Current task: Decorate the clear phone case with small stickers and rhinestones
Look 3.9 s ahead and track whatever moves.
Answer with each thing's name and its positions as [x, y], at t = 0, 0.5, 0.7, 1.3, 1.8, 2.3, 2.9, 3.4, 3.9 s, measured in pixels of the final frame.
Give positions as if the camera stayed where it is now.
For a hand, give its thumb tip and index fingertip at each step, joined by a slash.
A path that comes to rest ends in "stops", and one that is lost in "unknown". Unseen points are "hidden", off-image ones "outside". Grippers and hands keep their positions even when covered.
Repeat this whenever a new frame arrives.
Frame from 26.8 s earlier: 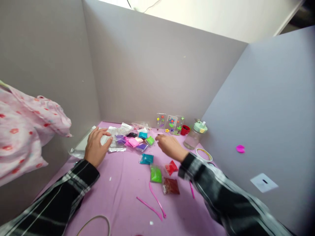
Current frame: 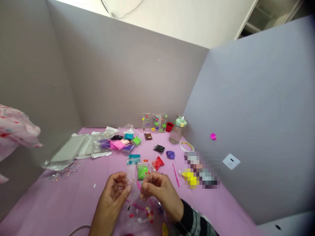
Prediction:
clear sticker sheet with small colorful stickers: [138, 192] [132, 197] [134, 197] [136, 198] [130, 201] [133, 201] stops
left hand: [132, 183]/[126, 178] [127, 181]/[120, 171] [125, 188]/[126, 183] [130, 193]/[135, 193] [119, 191]/[125, 194] [128, 193]/[134, 191] [130, 191]/[133, 194] [130, 190]/[130, 194] [125, 186]/[122, 190]
right hand: [140, 185]/[143, 188] [144, 184]/[144, 185] [142, 184]/[143, 187] [136, 195]/[132, 198] [139, 191]/[137, 194] [135, 195]/[133, 198] [134, 196]/[133, 200] [138, 194]/[135, 198] [141, 189]/[138, 193]

